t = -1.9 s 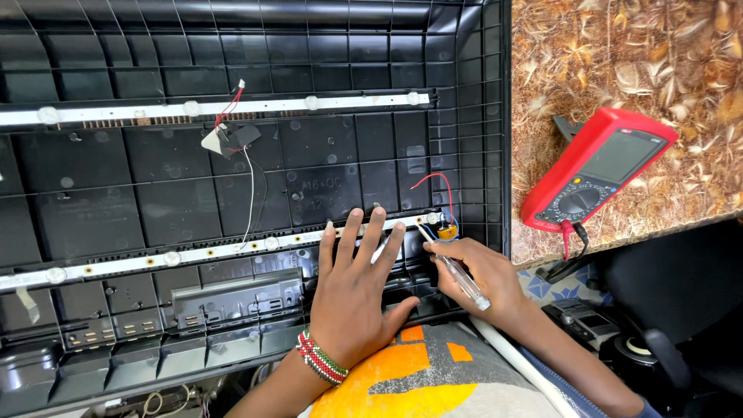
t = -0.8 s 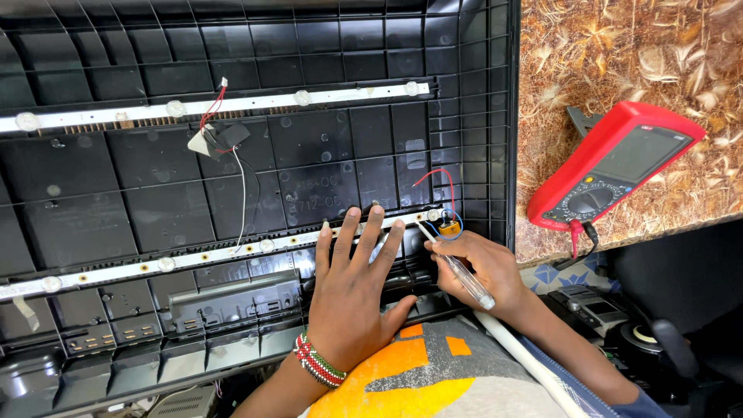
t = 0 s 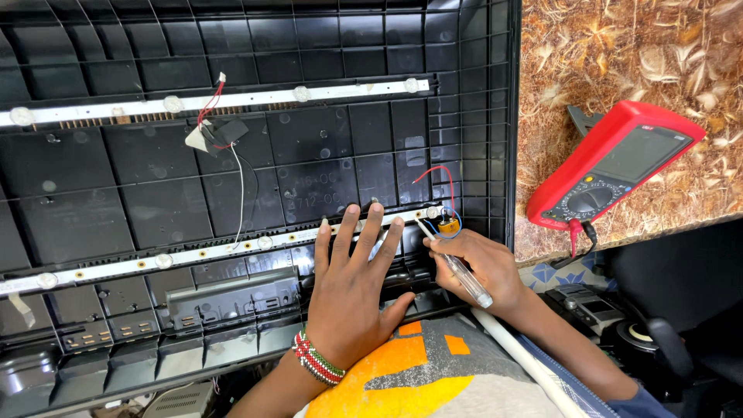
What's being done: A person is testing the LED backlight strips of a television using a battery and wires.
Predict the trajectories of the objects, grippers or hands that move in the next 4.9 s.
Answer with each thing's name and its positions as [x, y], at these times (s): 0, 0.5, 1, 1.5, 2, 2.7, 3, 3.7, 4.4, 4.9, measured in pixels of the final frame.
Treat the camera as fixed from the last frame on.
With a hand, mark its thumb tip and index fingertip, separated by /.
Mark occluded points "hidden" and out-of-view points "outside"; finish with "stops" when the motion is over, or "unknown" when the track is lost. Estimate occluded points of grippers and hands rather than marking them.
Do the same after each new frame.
9V battery with red and blue wires: [449, 229] [449, 229] [449, 229] [449, 229] [449, 229] [449, 229] [449, 229] [449, 229] [469, 266] [448, 312]
left hand: [415, 296]/[402, 222] [415, 297]/[402, 222] [415, 297]/[402, 225] [414, 299]/[401, 225] [415, 299]/[401, 225] [416, 305]/[400, 228] [418, 304]/[402, 227] [393, 259]/[399, 218] [432, 187]/[446, 184] [427, 266]/[437, 243]
right hand: [435, 255]/[432, 249] [439, 258]/[434, 249] [437, 257]/[432, 249] [440, 258]/[433, 252] [440, 260]/[435, 253] [436, 259]/[428, 238] [428, 264]/[418, 236] [531, 250]/[536, 247] [469, 232]/[457, 227] [499, 270]/[490, 258]

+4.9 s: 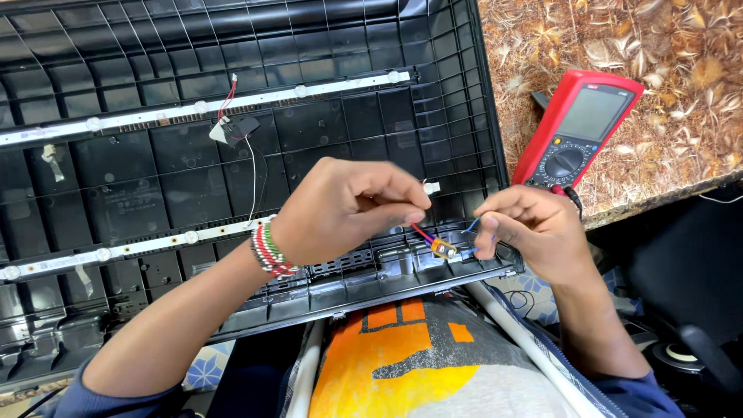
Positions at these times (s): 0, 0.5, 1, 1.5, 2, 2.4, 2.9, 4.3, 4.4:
9V battery with red and blue wires: [440, 246] [437, 235] [442, 227] [446, 222] [445, 222] [442, 223] stops
left hand: [423, 212]/[430, 194] [393, 173]/[404, 169] [418, 180]/[427, 172] [412, 182]/[424, 170] [412, 186]/[423, 172] [411, 187]/[423, 173] [412, 186]/[422, 176] [410, 187]/[420, 181] [408, 188]/[418, 182]
right hand: [486, 221]/[478, 212] [466, 184]/[462, 176] [456, 183]/[444, 185] [454, 181]/[445, 183] [451, 181]/[446, 184] [451, 185]/[447, 186] stops

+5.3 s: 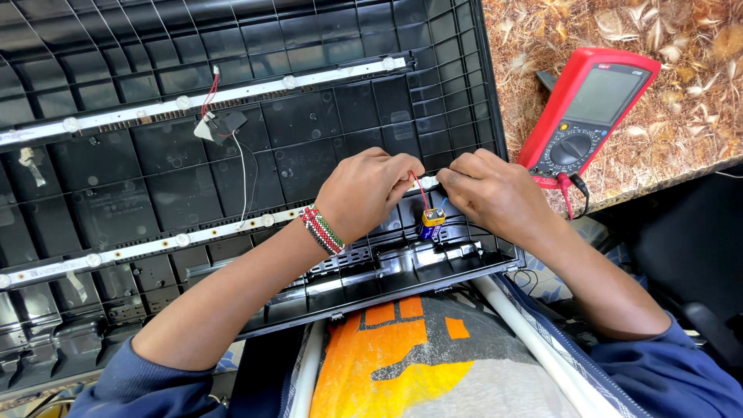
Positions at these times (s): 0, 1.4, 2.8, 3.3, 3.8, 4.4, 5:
9V battery with red and blue wires: [432, 224] [431, 224] [441, 208] [479, 249] [457, 228] stops
left hand: [406, 181]/[413, 180] [407, 183]/[415, 178] [417, 178]/[437, 166] [422, 207]/[428, 204] [406, 186]/[414, 173] [405, 185]/[416, 165] [405, 180]/[413, 163]
right hand: [450, 183]/[441, 179] [450, 182]/[440, 178] [478, 209]/[472, 197] [484, 210]/[476, 198] [457, 181]/[445, 176] [453, 175]/[444, 168] [450, 175]/[443, 167]

